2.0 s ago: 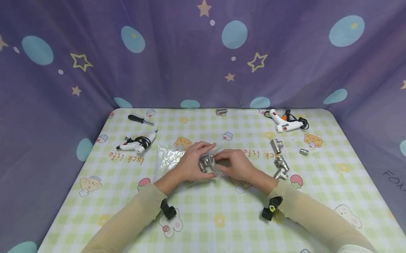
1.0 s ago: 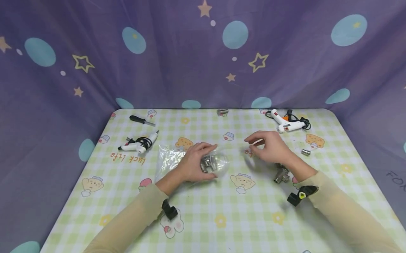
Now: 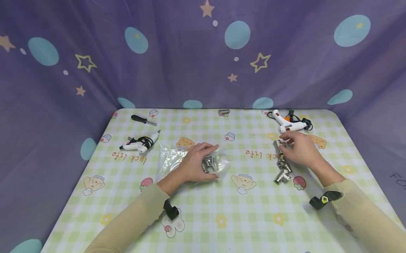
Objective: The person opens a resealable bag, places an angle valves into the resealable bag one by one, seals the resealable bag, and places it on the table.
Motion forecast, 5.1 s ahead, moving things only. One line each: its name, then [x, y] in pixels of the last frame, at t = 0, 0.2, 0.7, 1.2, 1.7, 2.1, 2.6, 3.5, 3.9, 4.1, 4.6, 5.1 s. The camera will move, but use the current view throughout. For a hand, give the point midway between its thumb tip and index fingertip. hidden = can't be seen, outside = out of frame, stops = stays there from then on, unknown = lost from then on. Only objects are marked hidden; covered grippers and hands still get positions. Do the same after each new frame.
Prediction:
metal angle valve: [278, 147] [278, 146] [278, 146] [276, 144] [261, 142] [246, 144] [227, 154] [214, 161] [211, 163] hidden hidden hidden
right hand: [275, 142] [275, 143] [272, 146] [270, 144] [255, 142] [239, 145] [220, 155] [211, 163] [210, 164] [214, 161] [237, 156] [261, 150]

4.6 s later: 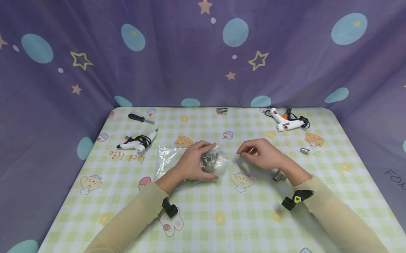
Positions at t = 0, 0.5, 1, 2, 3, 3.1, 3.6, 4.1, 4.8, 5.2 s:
metal angle valve: [282, 163] [282, 163] [281, 162] [280, 157] [238, 151] [232, 152] [217, 155] [210, 159] hidden hidden
right hand: [235, 154] [259, 149] [274, 151] [271, 158] [232, 150] [227, 153] [213, 157] [206, 161] [225, 153] [240, 148]

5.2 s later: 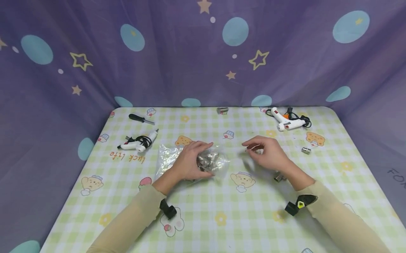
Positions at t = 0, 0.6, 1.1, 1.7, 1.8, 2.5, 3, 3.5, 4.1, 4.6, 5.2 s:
metal angle valve: [279, 176] [279, 176] [279, 176] [280, 175] [281, 175] [277, 166] [259, 151] [237, 152] [219, 158] [210, 160] hidden
right hand: [241, 148] [263, 154] [271, 167] [275, 174] [275, 175] [271, 167] [255, 152] [233, 153] [214, 160] [210, 163] [216, 160]

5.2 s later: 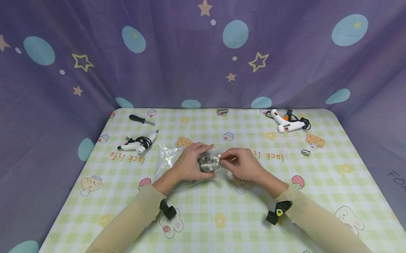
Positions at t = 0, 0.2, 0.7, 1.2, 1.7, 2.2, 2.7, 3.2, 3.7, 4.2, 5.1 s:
clear resealable plastic bag: [192, 163] [192, 163] [192, 164] [192, 164] [193, 164] [193, 164] [199, 167] [198, 168] [199, 164] [207, 157] [224, 152]
left hand: [210, 160] [210, 160] [210, 160] [210, 160] [210, 161] [211, 162] [218, 142] [219, 145] [204, 131] [187, 121] [189, 126]
right hand: [215, 161] [220, 162] [223, 176] [218, 182] [217, 182] [218, 181] [220, 182] [222, 183] [232, 173] [244, 151] [261, 126]

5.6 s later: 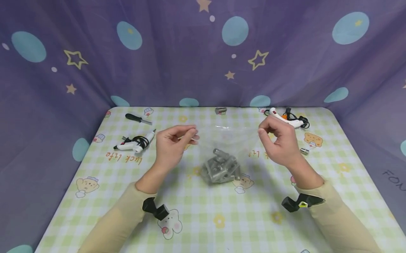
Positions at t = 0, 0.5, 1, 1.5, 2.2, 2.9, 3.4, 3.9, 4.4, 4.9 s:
left hand: [191, 130] [194, 133] [194, 135] [196, 136] [196, 137] [201, 137] [199, 136] [200, 135] [205, 137] [208, 139]
right hand: [255, 132] [238, 126] [201, 133] [198, 135] [206, 138] [210, 137] [219, 137] [224, 137] [226, 136] [224, 140]

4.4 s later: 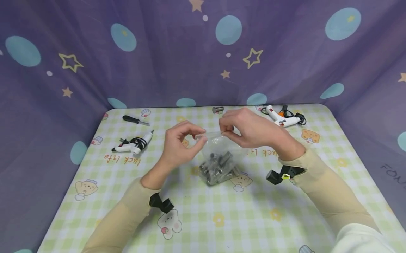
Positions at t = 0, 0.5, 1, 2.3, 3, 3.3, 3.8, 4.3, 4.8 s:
clear resealable plastic bag: [219, 158] [220, 158] [219, 158] [221, 157] [221, 157] [222, 156] [220, 157] [221, 151] [220, 144]
left hand: [201, 137] [204, 138] [203, 138] [200, 138] [199, 137] [198, 135] [199, 141] [202, 140] [198, 128]
right hand: [221, 135] [220, 139] [226, 137] [242, 136] [245, 137] [248, 134] [246, 132] [243, 130] [233, 134]

